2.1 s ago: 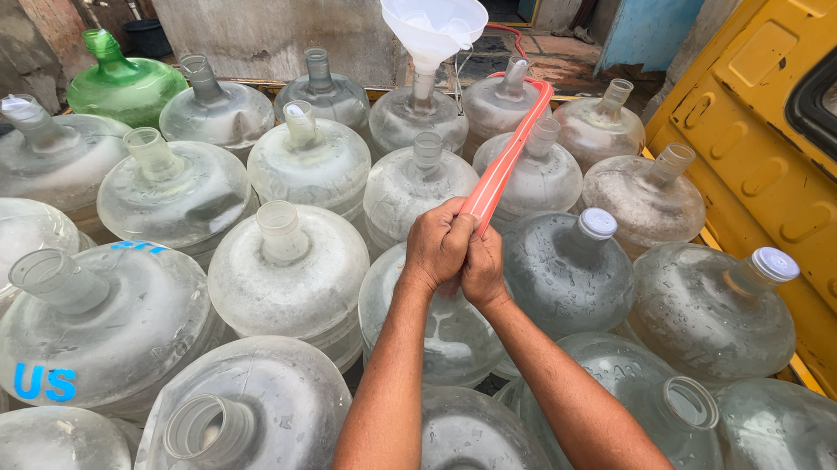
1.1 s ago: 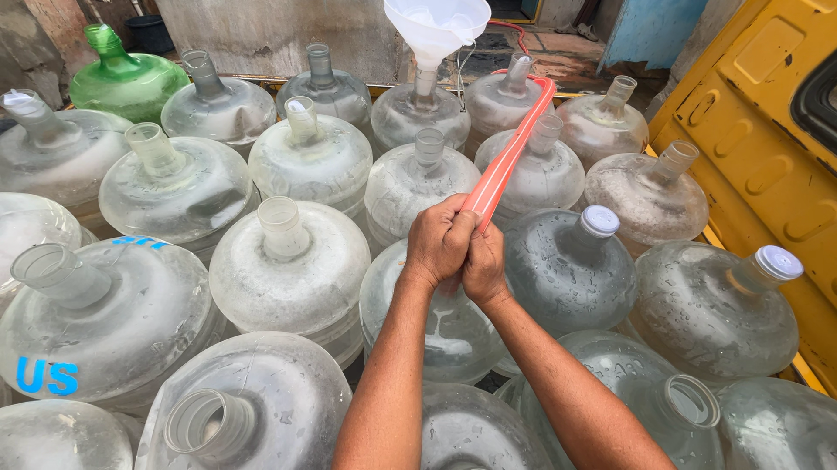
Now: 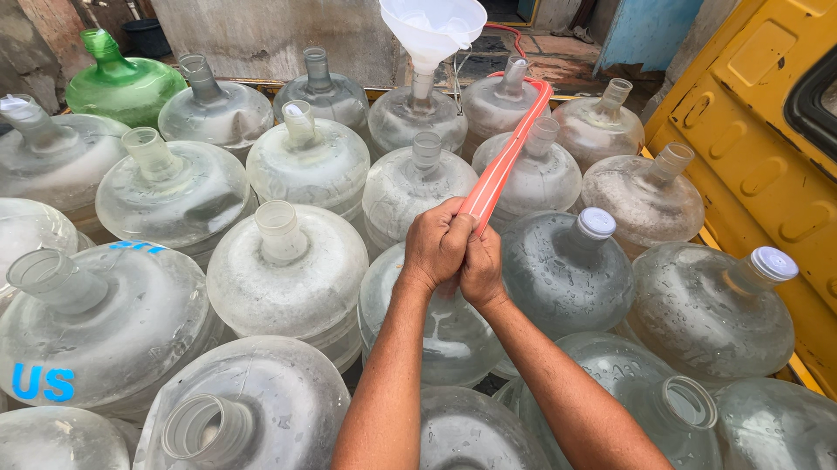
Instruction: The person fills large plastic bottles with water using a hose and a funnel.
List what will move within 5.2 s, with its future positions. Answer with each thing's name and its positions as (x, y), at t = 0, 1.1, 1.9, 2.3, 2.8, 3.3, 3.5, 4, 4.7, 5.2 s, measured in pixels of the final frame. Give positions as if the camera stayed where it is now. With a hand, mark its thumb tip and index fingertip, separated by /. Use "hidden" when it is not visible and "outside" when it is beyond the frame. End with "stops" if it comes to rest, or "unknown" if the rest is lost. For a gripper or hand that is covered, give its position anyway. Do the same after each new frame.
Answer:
orange hose with white stripes: (501, 167) (500, 168) (501, 167) (498, 166) (505, 157) (527, 147) (580, 166) (534, 285) (518, 292) (524, 291)
left hand: (469, 216)/(477, 210) (469, 216)/(477, 210) (469, 218)/(477, 213) (466, 216)/(476, 214) (465, 212)/(473, 210) (495, 184)/(504, 182) (542, 259)/(544, 239) (497, 458)/(507, 418) (501, 454)/(510, 425) (504, 454)/(511, 427)
right hand: (468, 225)/(448, 231) (467, 225)/(448, 232) (468, 226)/(449, 233) (466, 223)/(448, 232) (464, 221)/(445, 234) (495, 200)/(463, 208) (532, 271)/(483, 272) (501, 441)/(469, 433) (512, 432)/(479, 432) (510, 441)/(474, 433)

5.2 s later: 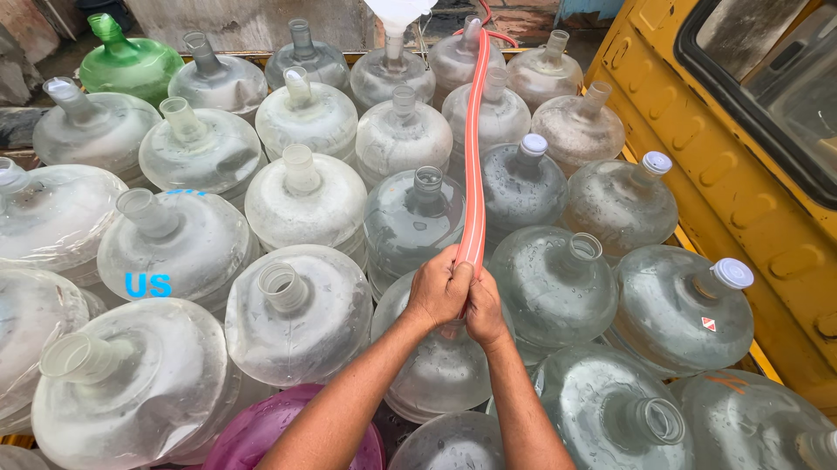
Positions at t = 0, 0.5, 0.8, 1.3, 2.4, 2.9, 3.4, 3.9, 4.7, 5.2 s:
orange hose with white stripes: (473, 176) (471, 171) (469, 172) (470, 165) (476, 150) (472, 155) stops
left hand: (465, 264)/(470, 258) (466, 263)/(473, 258) (465, 264)/(470, 251) (485, 300)/(465, 312) (475, 287)/(470, 288) stops
right hand: (470, 267)/(449, 269) (473, 270)/(454, 262) (471, 268)/(456, 258) (466, 260)/(455, 261) (460, 243)/(454, 258) (464, 240)/(460, 255) stops

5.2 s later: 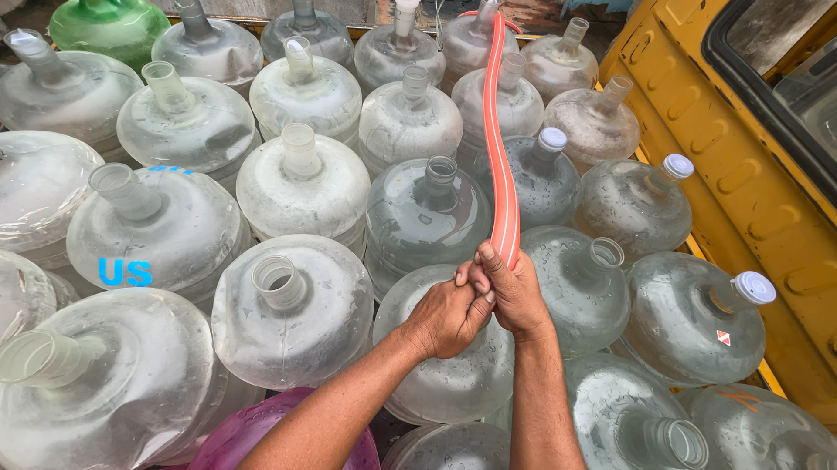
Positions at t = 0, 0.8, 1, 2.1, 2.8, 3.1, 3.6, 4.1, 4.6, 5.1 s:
orange hose with white stripes: (498, 159) (498, 155) (497, 156) (498, 155) (496, 157) (494, 155) (496, 159) (507, 149) (510, 161) (517, 164)
left hand: (491, 294)/(485, 307) (491, 292)/(486, 303) (490, 293)/(485, 304) (490, 293)/(485, 305) (490, 294)/(483, 309) (490, 294)/(483, 307) (441, 291)/(452, 278) (376, 192)/(371, 193) (366, 443)/(367, 413) (451, 347)/(428, 279)

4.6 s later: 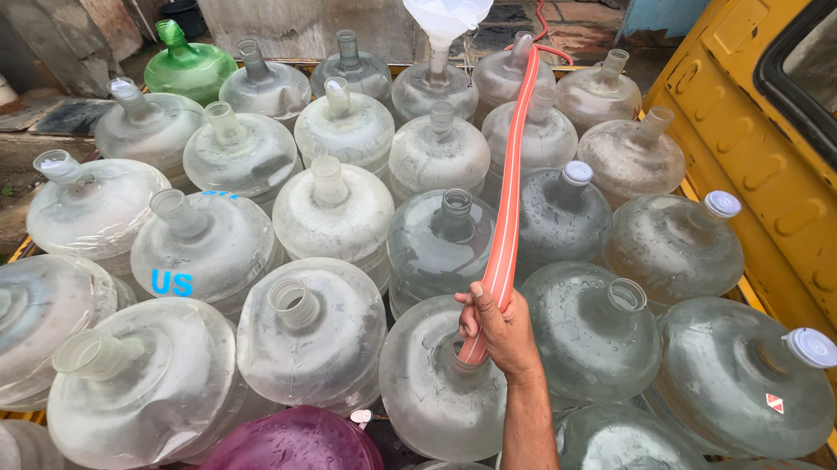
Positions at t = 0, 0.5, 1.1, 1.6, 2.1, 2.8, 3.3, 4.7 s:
left hand: outside/(350, 440) (437, 382)/(423, 310) (491, 346)/(489, 338) (490, 333)/(492, 334) stops
right hand: (475, 284)/(470, 303) (483, 280)/(472, 297) (485, 275)/(474, 288) (487, 285)/(472, 290) (502, 272)/(480, 291) stops

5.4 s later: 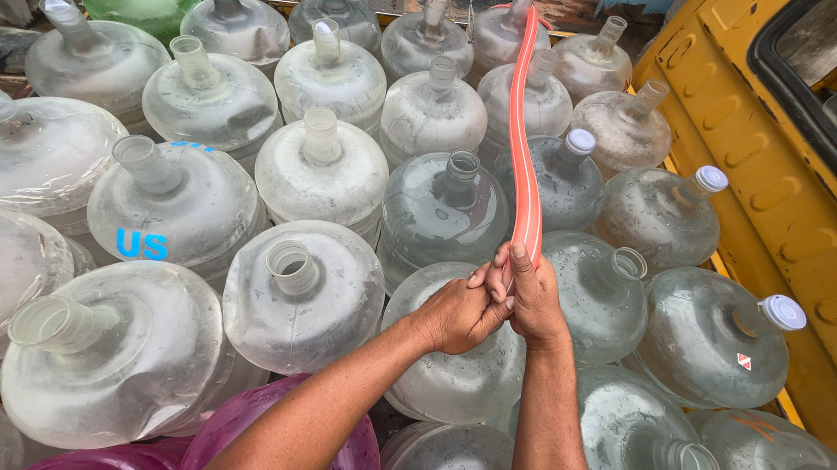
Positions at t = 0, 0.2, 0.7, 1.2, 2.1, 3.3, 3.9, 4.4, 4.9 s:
orange hose with white stripes: (523, 161) (523, 160) (523, 159) (521, 158) (520, 157) (512, 160) (518, 154) (516, 152) (506, 151)

